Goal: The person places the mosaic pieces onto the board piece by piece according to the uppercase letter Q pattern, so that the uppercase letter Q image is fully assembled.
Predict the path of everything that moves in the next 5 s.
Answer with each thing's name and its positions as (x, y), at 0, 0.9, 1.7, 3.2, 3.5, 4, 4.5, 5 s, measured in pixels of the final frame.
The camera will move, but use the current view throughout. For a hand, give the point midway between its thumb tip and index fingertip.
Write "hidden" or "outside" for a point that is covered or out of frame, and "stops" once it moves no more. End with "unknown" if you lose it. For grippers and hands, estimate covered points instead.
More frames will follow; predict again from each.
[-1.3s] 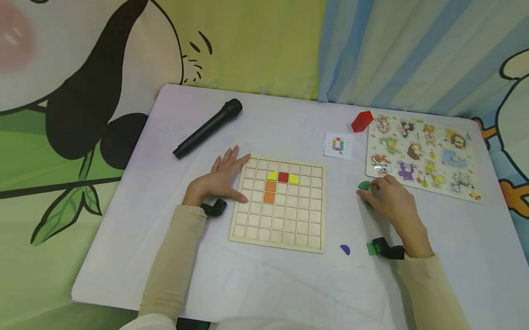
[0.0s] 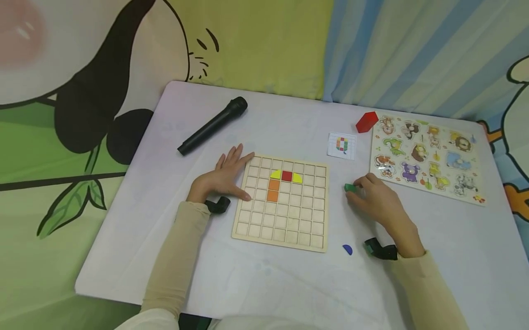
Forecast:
green quarter-circle tile: (350, 188) (282, 202) (271, 205) stops
right hand: (351, 192) (282, 206) (271, 209) (300, 205) (330, 203) (384, 203) (393, 205) (393, 201)

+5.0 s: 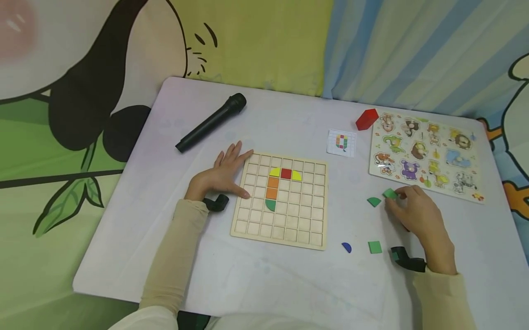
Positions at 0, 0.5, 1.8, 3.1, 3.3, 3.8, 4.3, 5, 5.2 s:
green square tile: (389, 194) (366, 190) (297, 186) stops
green square tile: (375, 247) (375, 247) (375, 247) (375, 247) (375, 247) (375, 247) (376, 245) (372, 238) (364, 231)
right hand: (392, 199) (368, 195) (298, 190) (329, 194) (345, 196) (374, 220) (375, 247) (370, 243) (363, 237)

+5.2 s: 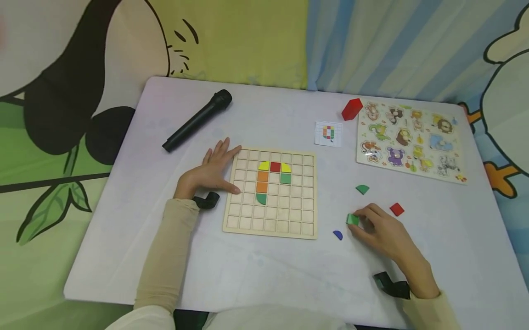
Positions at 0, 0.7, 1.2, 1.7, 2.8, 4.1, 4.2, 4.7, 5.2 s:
green square tile: (353, 219) (324, 200) (301, 191) (286, 189) stops
green quarter-circle tile: (362, 189) (362, 189) (362, 189) (362, 189) (362, 189) (362, 189) (362, 189) (354, 188) (347, 189)
right hand: (352, 225) (321, 205) (298, 195) (284, 192) (283, 193) (344, 189) (357, 189) (359, 196) (351, 192)

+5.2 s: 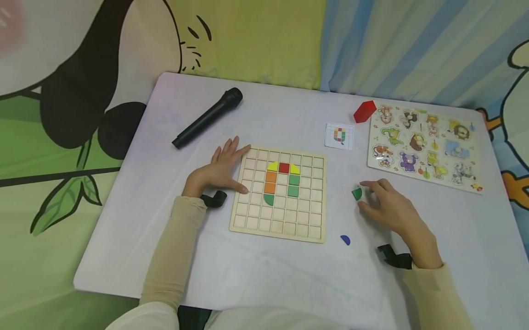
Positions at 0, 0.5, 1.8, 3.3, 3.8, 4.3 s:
green quarter-circle tile: (357, 193) (355, 194) (342, 197) (290, 202) stops
right hand: (360, 197) (357, 198) (341, 200) (288, 205) stops

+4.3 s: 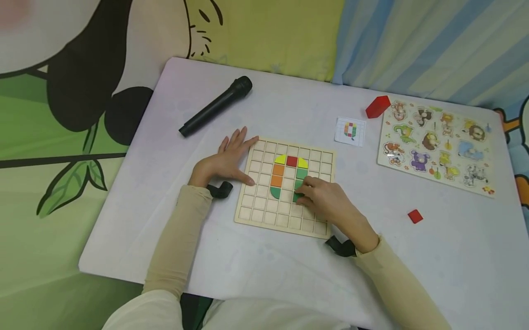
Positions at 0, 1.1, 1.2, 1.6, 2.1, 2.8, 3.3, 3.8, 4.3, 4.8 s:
red square tile: (415, 216) (415, 216) (415, 216) (415, 216) (416, 215) (413, 214) (394, 205) (366, 197) (339, 191) (317, 190)
right hand: (294, 200) (312, 200) (323, 198) (375, 200) (414, 218) (413, 220) (394, 211) (367, 202) (339, 195) (316, 194)

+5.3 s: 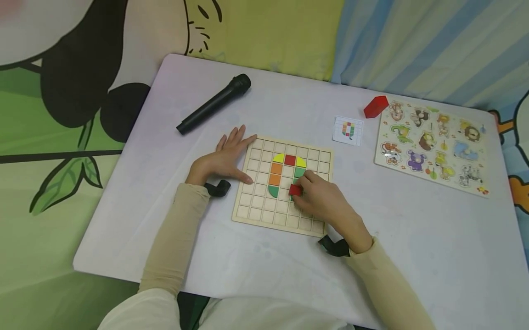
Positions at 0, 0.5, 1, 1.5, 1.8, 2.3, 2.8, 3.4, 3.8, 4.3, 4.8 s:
red square tile: (296, 190) (284, 193) stops
blue semicircle tile: (348, 235) (348, 235) (348, 235) (348, 235) (348, 235) (348, 235) (348, 233) (355, 215) (358, 215) (343, 209) (311, 207)
right hand: (294, 195) (283, 196) (284, 197) (293, 196) (309, 197) (336, 209) (347, 234) (357, 218) (359, 219) (343, 214) (311, 212)

